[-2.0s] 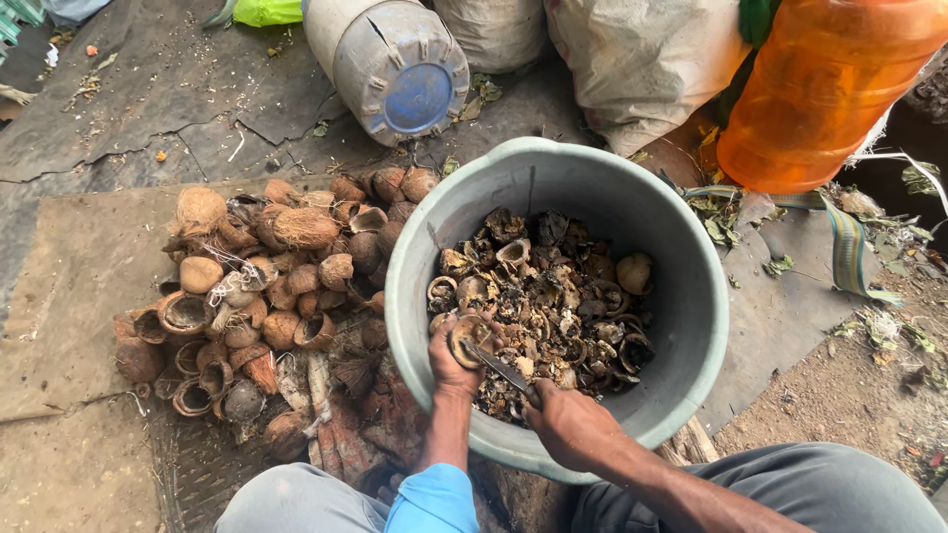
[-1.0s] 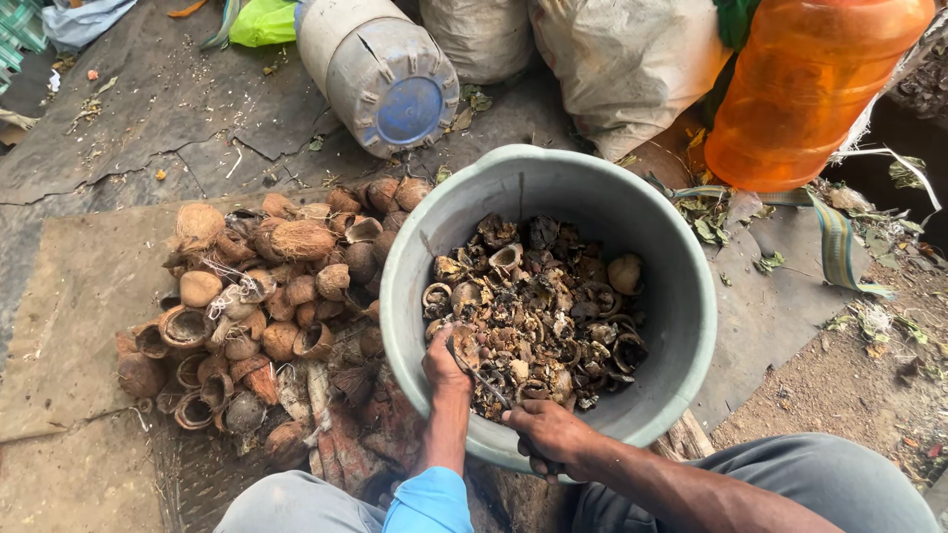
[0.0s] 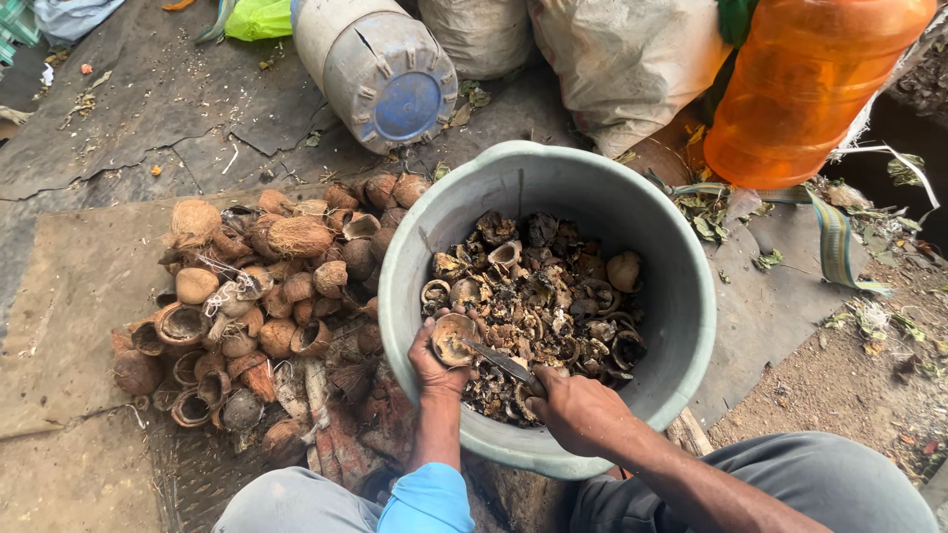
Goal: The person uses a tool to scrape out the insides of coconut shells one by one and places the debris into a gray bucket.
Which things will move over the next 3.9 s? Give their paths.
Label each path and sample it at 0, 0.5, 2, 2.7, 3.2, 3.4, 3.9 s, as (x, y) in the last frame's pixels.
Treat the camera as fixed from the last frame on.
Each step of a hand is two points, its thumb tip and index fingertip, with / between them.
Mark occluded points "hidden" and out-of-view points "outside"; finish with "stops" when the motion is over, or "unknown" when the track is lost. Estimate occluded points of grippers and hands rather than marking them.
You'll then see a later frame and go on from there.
metal knife with dark handle: (518, 372) (513, 376) (492, 392) (506, 384) (499, 397) (497, 400) (509, 391)
right hand: (531, 401)/(542, 387) (526, 406)/(539, 405) (494, 409)/(501, 420) (509, 406)/(519, 407) (507, 413)/(514, 426) (505, 412)/(504, 429) (514, 397)/(518, 411)

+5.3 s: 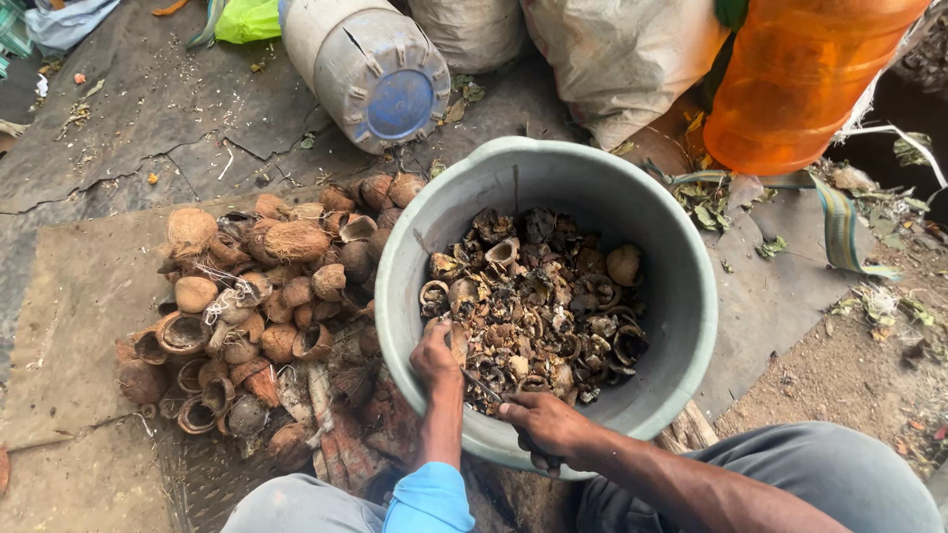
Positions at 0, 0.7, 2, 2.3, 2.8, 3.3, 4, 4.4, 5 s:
metal knife with dark handle: (495, 398) (514, 383) (495, 395) (492, 392) (495, 392) (495, 391) (502, 391) (493, 396) (505, 393)
left hand: (444, 327)/(443, 325) (455, 320)/(460, 310) (411, 327)/(434, 312) (414, 329)/(438, 313) (441, 325)/(453, 312) (420, 325)/(433, 313) (451, 332)/(465, 318) (432, 328)/(441, 316) (431, 330)/(447, 313)
right hand: (502, 405)/(499, 411) (535, 389)/(533, 401) (507, 416)/(515, 407) (507, 414)/(516, 404) (508, 411)/(519, 419) (501, 407)/(507, 404) (516, 409)/(526, 405) (498, 409)/(499, 409) (518, 413)/(528, 415)

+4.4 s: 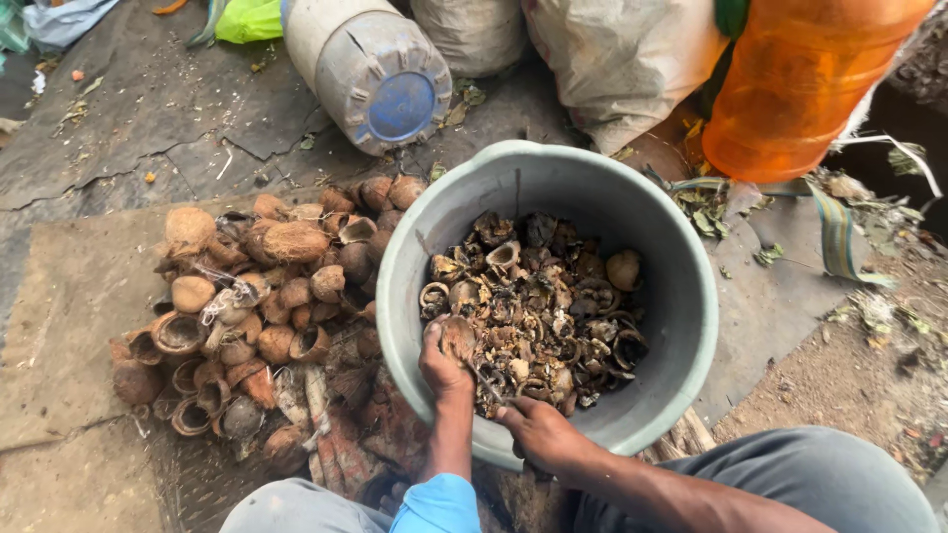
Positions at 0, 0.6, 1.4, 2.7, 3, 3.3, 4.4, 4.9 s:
half coconut shell: (456, 339) (457, 336) (449, 333) (453, 335) (457, 338) (468, 339) (463, 320) (456, 332)
metal knife with dark handle: (495, 394) (507, 391) (502, 383) (494, 393) (497, 392) (500, 391) (531, 355) (502, 373)
left hand: (433, 325)/(443, 312) (433, 327)/(450, 309) (421, 318)/(440, 304) (422, 313)/(449, 303) (427, 318)/(456, 309) (444, 322)/(469, 316) (466, 312)/(459, 306) (429, 315)/(455, 299)
right hand: (500, 407)/(500, 407) (520, 411)/(529, 413) (509, 405)/(517, 396) (507, 418)/(516, 409) (507, 411)/(517, 401) (511, 408)/(514, 403) (558, 382)/(569, 381) (511, 390)/(518, 379)

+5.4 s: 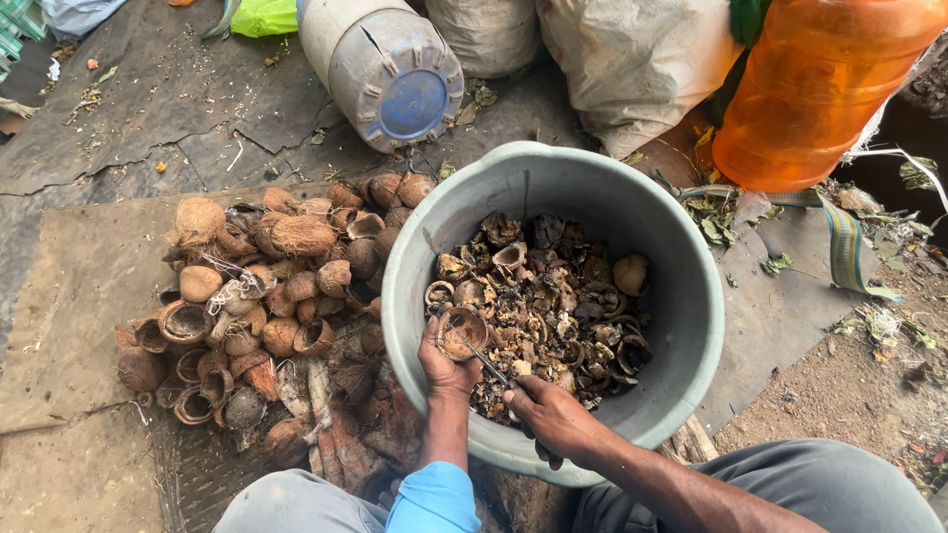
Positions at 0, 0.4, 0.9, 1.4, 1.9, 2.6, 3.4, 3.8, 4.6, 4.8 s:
half coconut shell: (462, 333) (466, 335) (472, 341) (473, 344) (464, 344) (473, 358) (468, 346) stops
metal knife with dark handle: (501, 378) (501, 377) (493, 388) (517, 387) (507, 401) (507, 408) (509, 409) (508, 407) (487, 402) (498, 395)
left hand: (433, 318)/(449, 304) (430, 322)/(453, 310) (437, 324)/(449, 312) (449, 318)/(471, 312) (435, 318)/(458, 313) (461, 324)/(482, 327) (446, 317)/(476, 315) (448, 320)/(477, 317) (448, 321)/(467, 319) (455, 323)/(470, 315)
right hand: (508, 392)/(514, 383) (508, 391)/(508, 393) (501, 397)/(490, 411) (524, 402)/(526, 395) (514, 422)/(513, 420) (520, 433)/(524, 423) (517, 427)/(518, 432) (515, 427)/(521, 420) (500, 417)/(489, 428) (505, 412)/(495, 428)

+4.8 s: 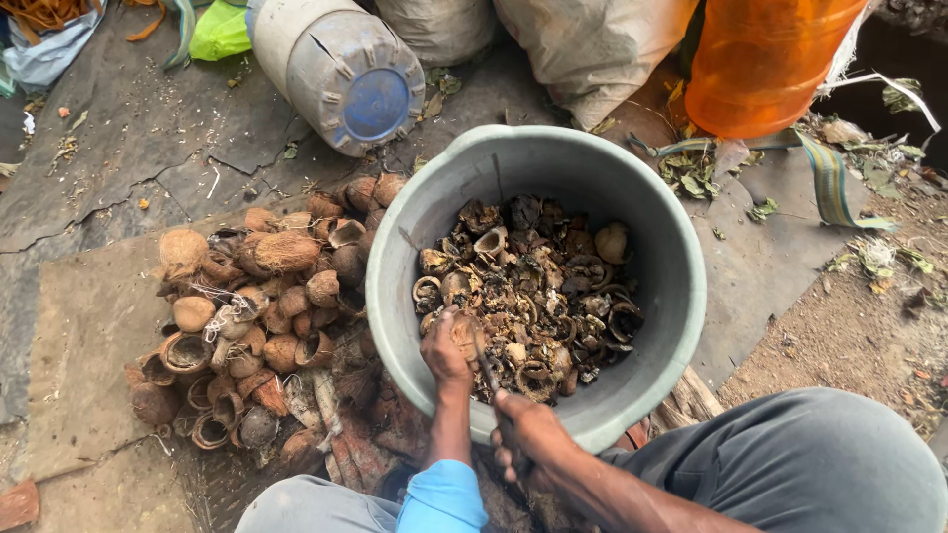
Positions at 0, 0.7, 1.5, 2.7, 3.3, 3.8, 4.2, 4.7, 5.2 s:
right hand: (499, 394)/(492, 411) (499, 413)/(510, 397) (492, 400)/(487, 407) (491, 403)/(492, 408) (510, 409)/(519, 390) (511, 407)/(519, 391) (487, 399)/(493, 389) (509, 411)/(516, 391) (503, 404)/(513, 393)

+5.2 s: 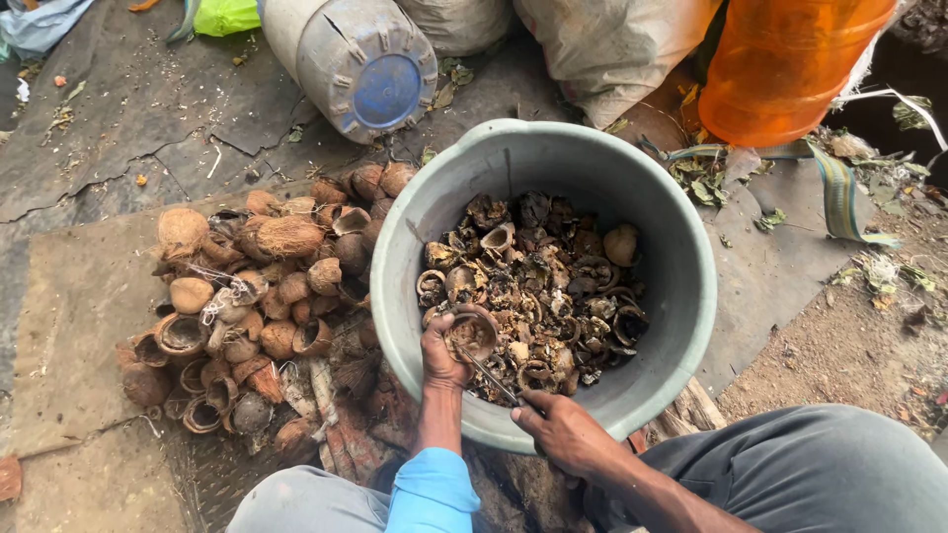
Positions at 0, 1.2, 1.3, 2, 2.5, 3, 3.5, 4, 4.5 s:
metal knife with dark handle: (505, 391) (511, 390) (509, 390) (493, 385) (487, 392) (501, 389) (503, 390) (484, 390) (505, 369)
left hand: (453, 317)/(469, 308) (442, 322)/(463, 307) (443, 321)/(463, 304) (431, 318)/(444, 300) (435, 320)/(449, 302) (427, 316)/(445, 299) (437, 318)/(456, 307) (431, 316)/(444, 306) (443, 309)/(458, 300)
right hand: (514, 410)/(522, 397) (522, 413)/(529, 402) (524, 414)/(531, 404) (498, 404)/(498, 401) (498, 408)/(501, 401) (515, 421)/(522, 400) (520, 414)/(524, 400) (492, 411)/(502, 403) (513, 395)/(524, 378)

